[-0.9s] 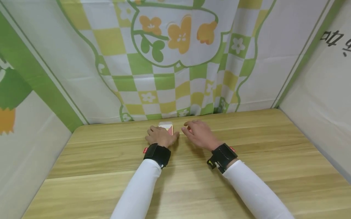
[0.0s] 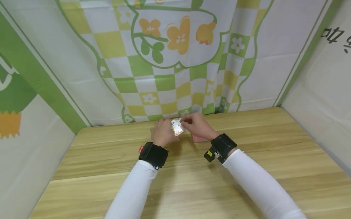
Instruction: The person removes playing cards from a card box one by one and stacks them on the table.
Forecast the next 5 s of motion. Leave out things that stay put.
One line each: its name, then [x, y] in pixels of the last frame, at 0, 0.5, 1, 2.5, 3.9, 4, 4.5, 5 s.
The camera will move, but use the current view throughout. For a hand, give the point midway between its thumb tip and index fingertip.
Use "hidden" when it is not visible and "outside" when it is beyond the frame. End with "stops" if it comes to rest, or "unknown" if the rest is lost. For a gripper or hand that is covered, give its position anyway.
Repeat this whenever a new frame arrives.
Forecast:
red-backed playing card: hidden hidden [184, 129] [190, 131] [196, 131] stops
left hand: [171, 133] [172, 132] [171, 132] [170, 133] [164, 135] stops
right hand: [176, 123] [178, 129] [181, 129] [185, 132] [189, 125] stops

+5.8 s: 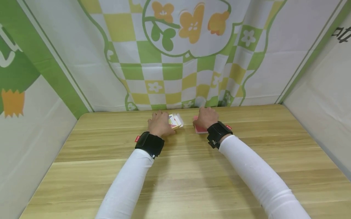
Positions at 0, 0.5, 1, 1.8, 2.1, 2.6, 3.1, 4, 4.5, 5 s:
playing card box: [174, 122] [174, 122] [178, 122] [181, 124] [178, 124] stops
red-backed playing card: hidden hidden hidden [188, 123] [190, 124] [189, 126] [189, 125] [198, 118] [200, 119] [200, 124]
left hand: [167, 127] [167, 127] [171, 127] [175, 127] [172, 128] [172, 126] [172, 125] [168, 125] stops
right hand: [193, 118] [192, 119] [182, 116] [185, 125] [189, 124] [181, 127] [180, 128] [192, 118] stops

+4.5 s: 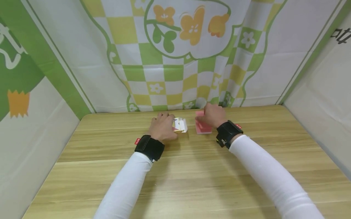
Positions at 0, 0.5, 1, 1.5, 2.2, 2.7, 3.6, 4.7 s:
red-backed playing card: [201, 119] [200, 124] [200, 125] [199, 125] [199, 126] [202, 130] stops
right hand: [196, 118] [194, 119] [193, 120] [193, 120] [193, 122] [193, 120] [181, 124] [182, 127]

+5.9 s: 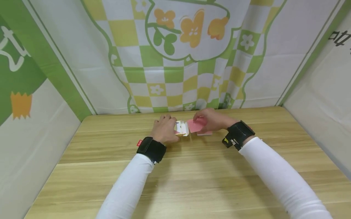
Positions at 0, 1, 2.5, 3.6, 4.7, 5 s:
red-backed playing card: [196, 125] [200, 119] [200, 126] [200, 127] hidden hidden
right hand: [191, 126] [194, 119] [194, 125] [194, 125] [181, 125] [181, 129]

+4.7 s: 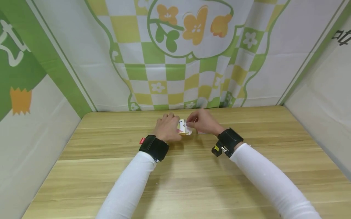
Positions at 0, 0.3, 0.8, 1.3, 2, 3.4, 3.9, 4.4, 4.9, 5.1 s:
red-backed playing card: hidden hidden [187, 126] [191, 125] [191, 127] [199, 115] [200, 118] [200, 123] stops
right hand: [182, 124] [182, 127] [183, 129] [191, 127] [185, 129] [194, 117] [194, 120] [195, 121] stops

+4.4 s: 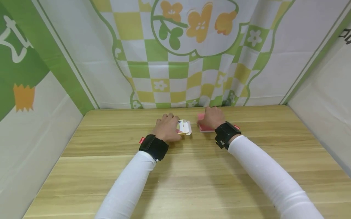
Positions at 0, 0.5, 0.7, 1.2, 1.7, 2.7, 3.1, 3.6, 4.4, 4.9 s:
right hand: [197, 120] [197, 122] [197, 122] [197, 122] [197, 122] [187, 123] [187, 128] [194, 129] [190, 127] [189, 130]

